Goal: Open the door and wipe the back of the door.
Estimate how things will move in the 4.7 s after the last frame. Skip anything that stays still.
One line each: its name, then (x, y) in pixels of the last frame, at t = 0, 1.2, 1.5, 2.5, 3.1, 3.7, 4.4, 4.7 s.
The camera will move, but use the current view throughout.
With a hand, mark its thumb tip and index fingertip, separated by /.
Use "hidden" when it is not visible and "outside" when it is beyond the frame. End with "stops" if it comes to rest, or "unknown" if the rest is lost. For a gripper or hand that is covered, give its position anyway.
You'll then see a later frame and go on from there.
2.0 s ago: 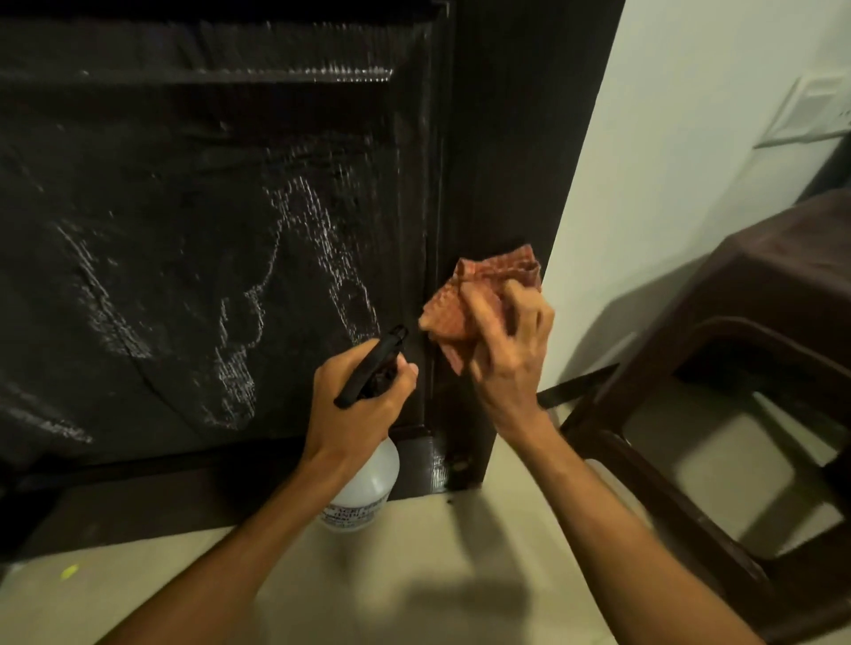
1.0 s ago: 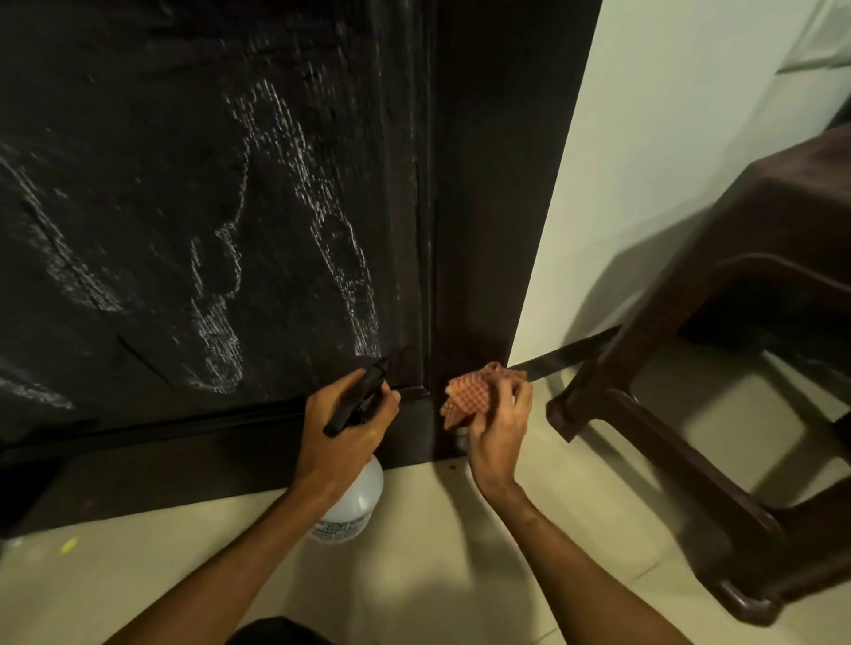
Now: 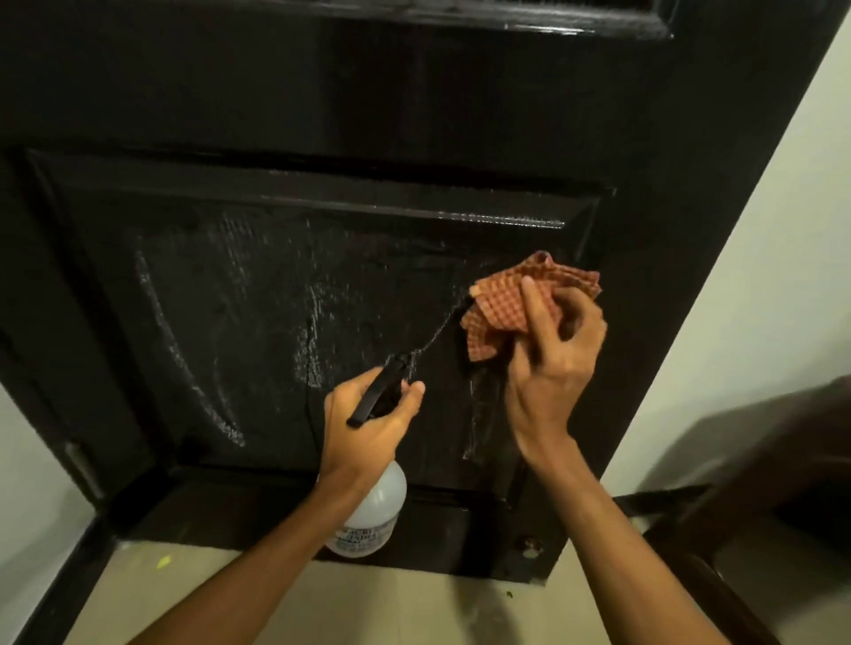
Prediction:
white spray bottle with black trigger: (372, 489) (157, 449) (109, 463) (85, 501) (129, 569) (91, 586) (234, 554) (275, 559)
orange checkered cloth: (521, 301) (299, 227) (239, 325) (139, 284) (216, 342) (210, 422) (359, 417) (483, 347)
left hand: (414, 383)/(411, 404) (208, 326)/(205, 346) (166, 343)/(158, 361) (128, 388)/(123, 398) (184, 461)/(172, 483) (149, 480)/(140, 491) (284, 466)/(279, 476) (337, 473)/(331, 486)
right hand: (527, 329)/(537, 283) (319, 261)/(294, 203) (250, 348)/(215, 309) (155, 307)/(129, 269) (241, 354)/(211, 325) (214, 446)/(187, 421) (363, 433)/(347, 404) (491, 364)/(479, 327)

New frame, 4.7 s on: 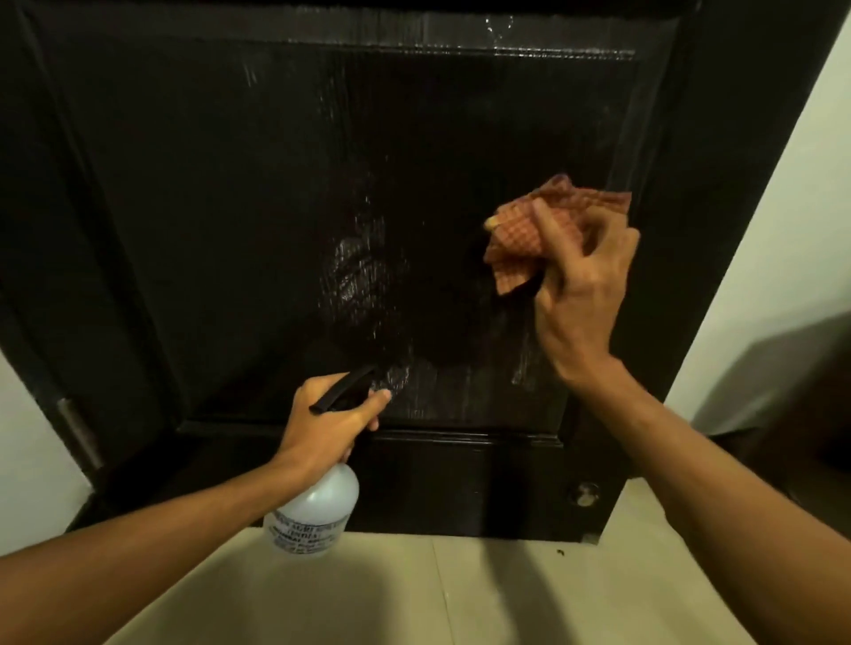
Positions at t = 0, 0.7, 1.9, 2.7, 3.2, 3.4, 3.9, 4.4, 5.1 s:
white spray bottle with black trigger: (319, 487) (374, 495) (312, 518) (237, 527) (241, 468) (244, 453) (200, 461) (192, 494) (356, 471)
orange checkered cloth: (545, 229) (490, 390) (439, 420) (365, 429) (368, 351) (364, 240) (301, 314) (310, 401) (535, 368)
left hand: (383, 392)/(376, 407) (441, 411)/(432, 422) (377, 424)/(372, 442) (301, 421)/(287, 433) (301, 363)/(290, 374) (300, 346)/(292, 355) (250, 339)/(242, 350) (247, 381)/(240, 389) (411, 378)/(406, 385)
right hand: (553, 251)/(542, 201) (494, 414)/(473, 383) (438, 442)/(422, 418) (357, 460)/(340, 438) (374, 369)/(361, 337) (383, 266)/(366, 220) (312, 338)/(292, 301) (312, 425)/(296, 405) (519, 393)/(535, 347)

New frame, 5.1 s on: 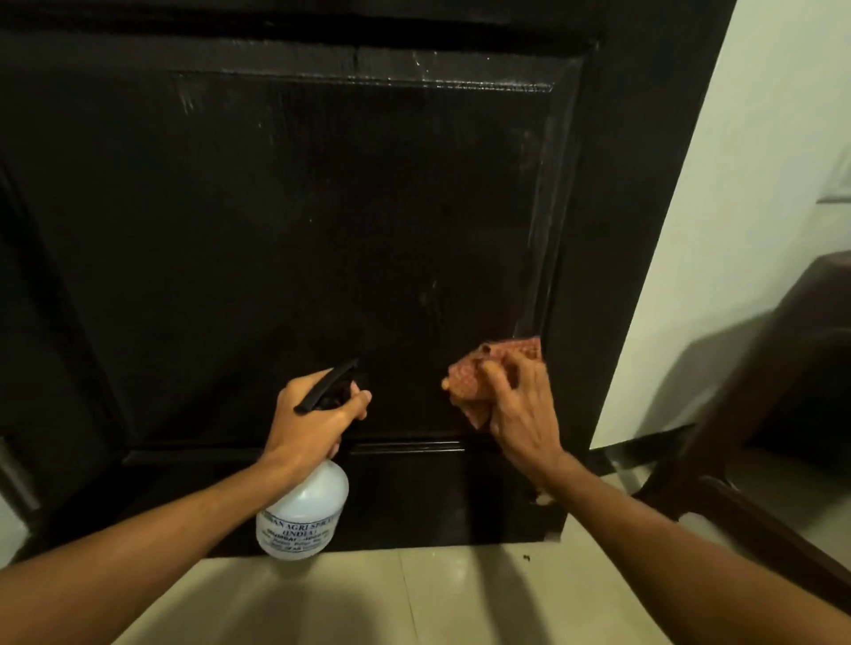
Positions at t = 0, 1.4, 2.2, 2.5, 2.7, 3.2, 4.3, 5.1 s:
white spray bottle with black trigger: (310, 489) (165, 385) (302, 316) (315, 307) (336, 342) (434, 377) (455, 472) (462, 528)
orange checkered cloth: (485, 375) (284, 185) (468, 154) (501, 58) (501, 204) (559, 101) (520, 288) (514, 348)
left hand: (364, 392)/(359, 400) (194, 258)/(189, 268) (344, 193)/(338, 200) (365, 187)/(360, 195) (391, 236)/(385, 244) (497, 267)/(488, 289) (511, 383)/(499, 395) (510, 438)/(498, 454)
right hand: (472, 400)/(484, 355) (289, 209)/(280, 163) (467, 200)/(478, 124) (513, 95)/(524, 22) (513, 227)/(521, 172) (603, 92)/(568, 62) (536, 289)/(524, 272) (526, 344)/(517, 331)

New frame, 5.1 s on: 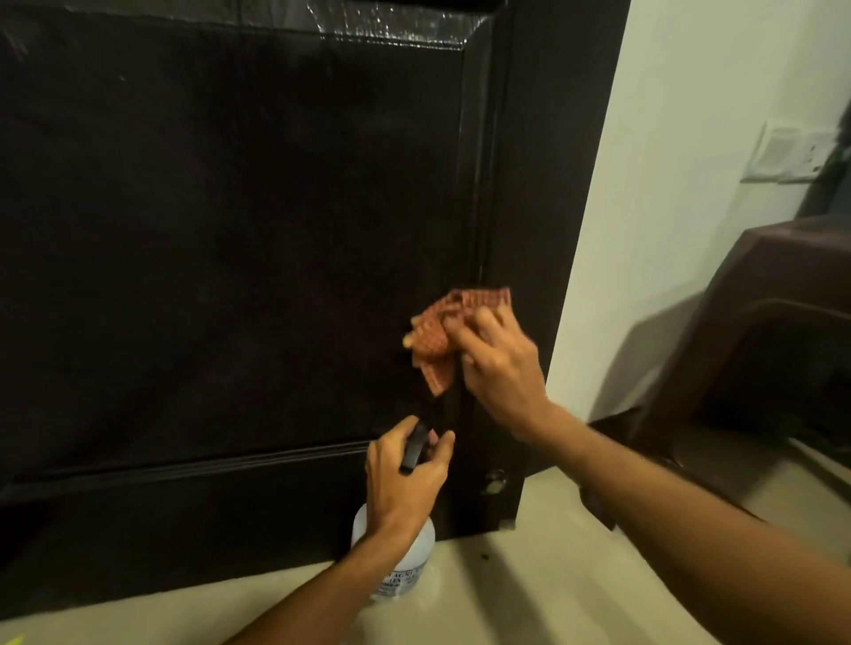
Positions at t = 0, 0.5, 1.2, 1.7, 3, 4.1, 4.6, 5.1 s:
white spray bottle with black trigger: (398, 537) (353, 558) (280, 581) (305, 526) outside outside outside outside
orange checkered cloth: (449, 332) (446, 418) (418, 443) (411, 353) outside outside outside (27, 496)
left hand: (451, 432)/(437, 450) (402, 455)/(393, 470) (331, 471)/(328, 483) (356, 414)/(348, 433) (10, 11)/outside outside outside outside
right hand: (461, 327)/(453, 314) (446, 440)/(442, 417) (423, 461)/(419, 429) (431, 359)/(421, 331) outside outside outside (53, 505)/(40, 497)

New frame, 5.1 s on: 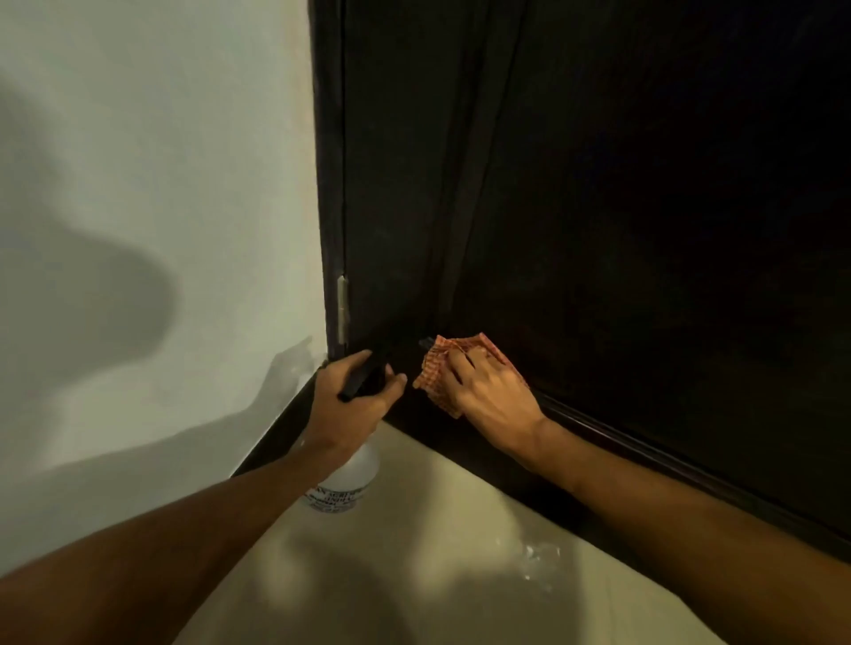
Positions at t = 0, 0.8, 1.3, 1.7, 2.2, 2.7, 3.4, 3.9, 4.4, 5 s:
white spray bottle with black trigger: (344, 464) (477, 502) (686, 616) (739, 643) outside hidden hidden hidden hidden hidden
orange checkered cloth: (455, 368) (622, 455) outside outside outside outside outside outside outside outside
left hand: (400, 377)/(393, 379) (545, 436)/(534, 442) (789, 561)/(771, 562) (850, 580)/(824, 586) outside unknown
right hand: (468, 387)/(459, 373) (634, 485)/(629, 445) outside outside outside unknown

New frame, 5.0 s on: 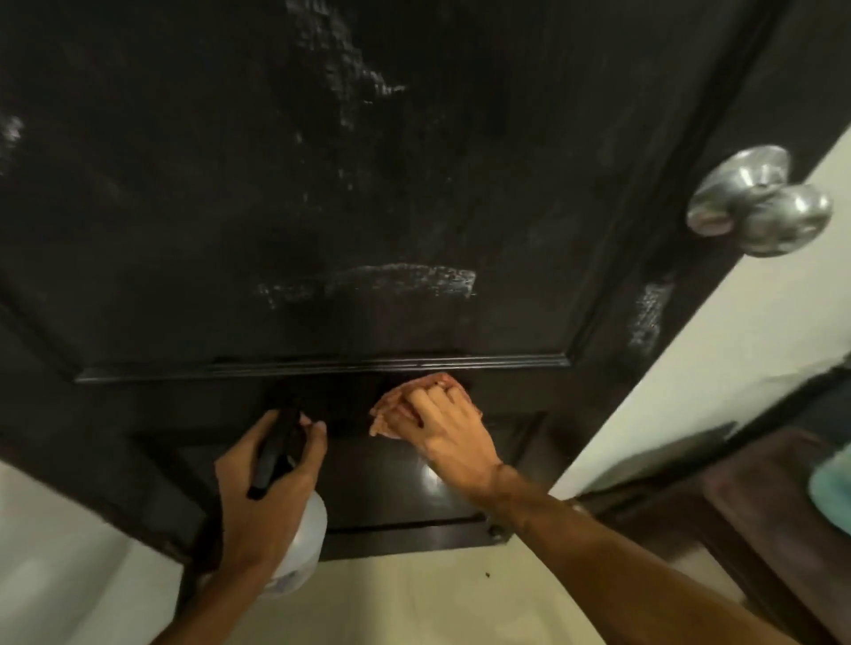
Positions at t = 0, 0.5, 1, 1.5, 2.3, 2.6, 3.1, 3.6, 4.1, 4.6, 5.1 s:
white spray bottle with black trigger: (291, 527) (431, 506) (442, 509) (246, 80) hidden hidden hidden hidden hidden hidden hidden
orange checkered cloth: (414, 402) (580, 382) (547, 377) outside hidden hidden hidden hidden hidden hidden hidden
left hand: (324, 439)/(329, 430) (448, 431)/(452, 432) (454, 426)/(454, 416) outside unknown
right hand: (410, 422)/(393, 408) (588, 407)/(605, 377) (563, 400)/(562, 356) outside unknown

